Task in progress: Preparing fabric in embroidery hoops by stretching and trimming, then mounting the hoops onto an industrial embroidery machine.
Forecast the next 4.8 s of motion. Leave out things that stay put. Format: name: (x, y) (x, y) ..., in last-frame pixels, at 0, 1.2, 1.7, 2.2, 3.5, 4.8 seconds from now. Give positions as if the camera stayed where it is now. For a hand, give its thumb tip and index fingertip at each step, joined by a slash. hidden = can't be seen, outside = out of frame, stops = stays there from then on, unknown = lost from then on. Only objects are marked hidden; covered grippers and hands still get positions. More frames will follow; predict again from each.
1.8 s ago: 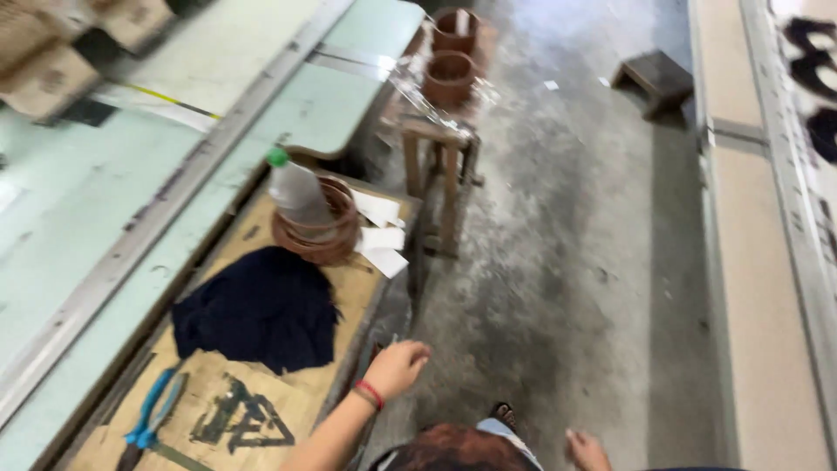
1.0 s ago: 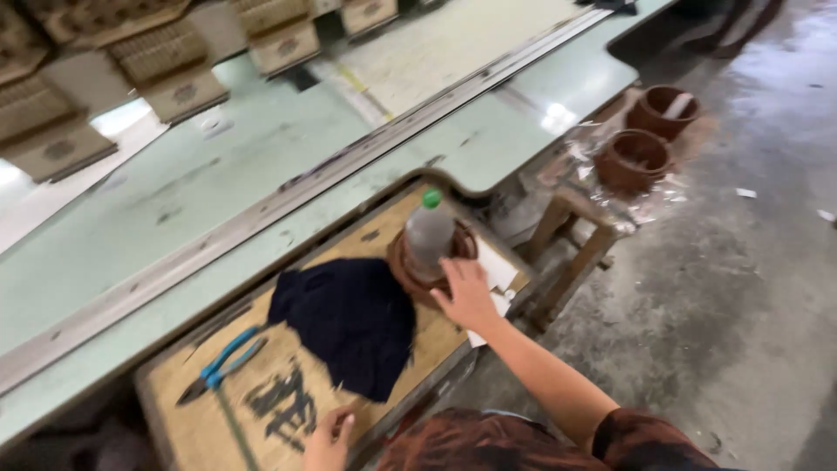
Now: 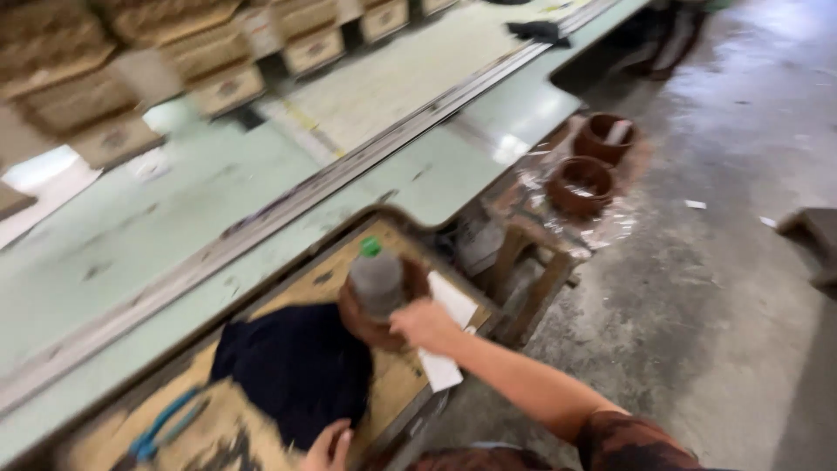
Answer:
brown inner hoop ring: (382, 304) (222, 461) (225, 459) (221, 461) (224, 463) (117, 439)
brown outer hoop ring: (382, 306) outside (199, 468) (197, 470) outside outside
left hand: (348, 430)/(350, 421) outside outside outside outside outside
right hand: (400, 332)/(403, 332) outside/(249, 444) (251, 452)/(236, 419) (237, 447)/(224, 421) (249, 450)/(238, 415) (291, 294)/(291, 297)

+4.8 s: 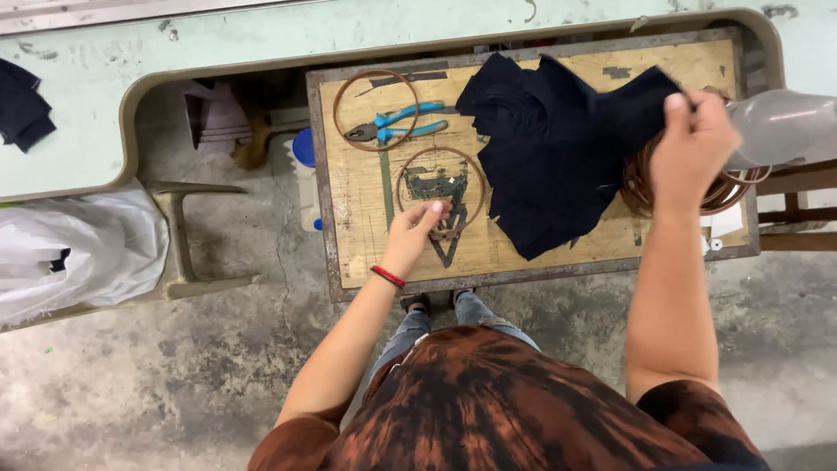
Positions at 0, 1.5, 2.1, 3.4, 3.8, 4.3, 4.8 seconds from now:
brown inner hoop ring: (375, 110) (375, 110) (375, 110) (437, 193) (438, 191) stops
curved navy fabric piece: (615, 115) (442, 222) (444, 218) (441, 213) stops
left hand: (440, 204)/(451, 206) (437, 273)/(439, 219) (427, 243)/(447, 213) (427, 232)/(428, 228) (426, 235)/(394, 182) stops
right hand: (676, 97)/(671, 100) (457, 200)/(456, 189) (492, 188)/(475, 162) (490, 211)/(485, 184) (469, 231)/(478, 181) (467, 224)/(477, 173) (459, 227)/(476, 172)

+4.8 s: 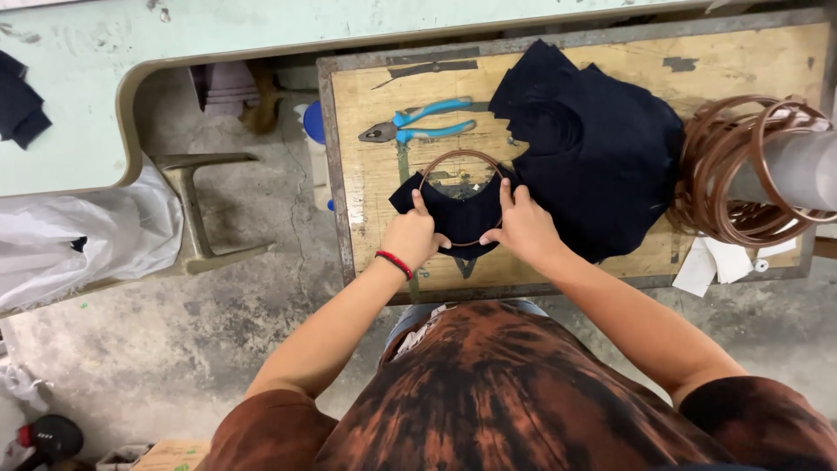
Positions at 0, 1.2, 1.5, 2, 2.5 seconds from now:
brown inner hoop ring: (462, 198) (466, 257) (531, 367) outside outside
brown outer hoop ring: (462, 200) (466, 268) (531, 375) outside outside
curved navy fabric piece: (462, 221) (462, 283) (522, 376) outside outside
left hand: (452, 250)/(415, 192) (456, 244)/(455, 202) (531, 319)/(543, 312) outside outside
right hand: (483, 241)/(505, 181) (494, 286)/(537, 246) (559, 399)/(575, 391) outside outside

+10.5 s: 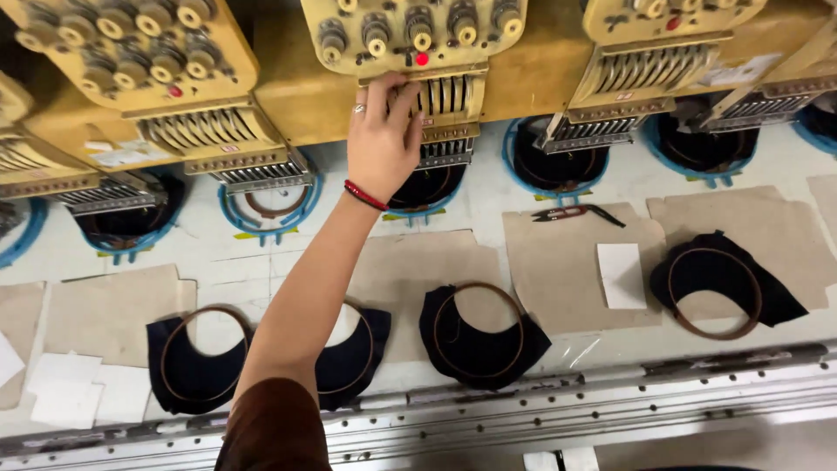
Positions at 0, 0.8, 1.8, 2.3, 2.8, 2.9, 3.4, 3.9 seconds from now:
red and black thread snips: (562, 212) (576, 245) (458, 252) (466, 257) stops
left hand: (414, 113)/(418, 98) (441, 163)/(437, 171) (437, 225)/(438, 218) (418, 153)/(432, 152) (421, 150)/(435, 149) stops

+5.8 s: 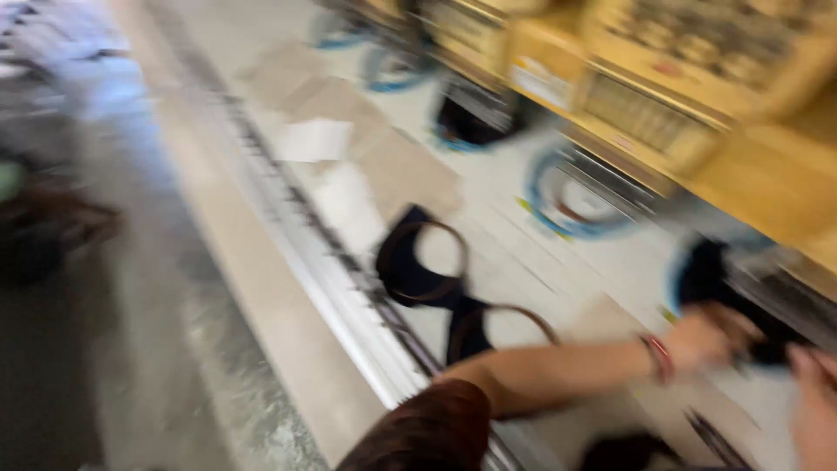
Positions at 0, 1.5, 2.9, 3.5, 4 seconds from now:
left hand: (754, 356)/(770, 349) (776, 379)/(766, 381) (768, 340)/(780, 340) stops
right hand: (803, 371)/(791, 344) (828, 383)/(808, 355) (800, 356)/(806, 360) stops

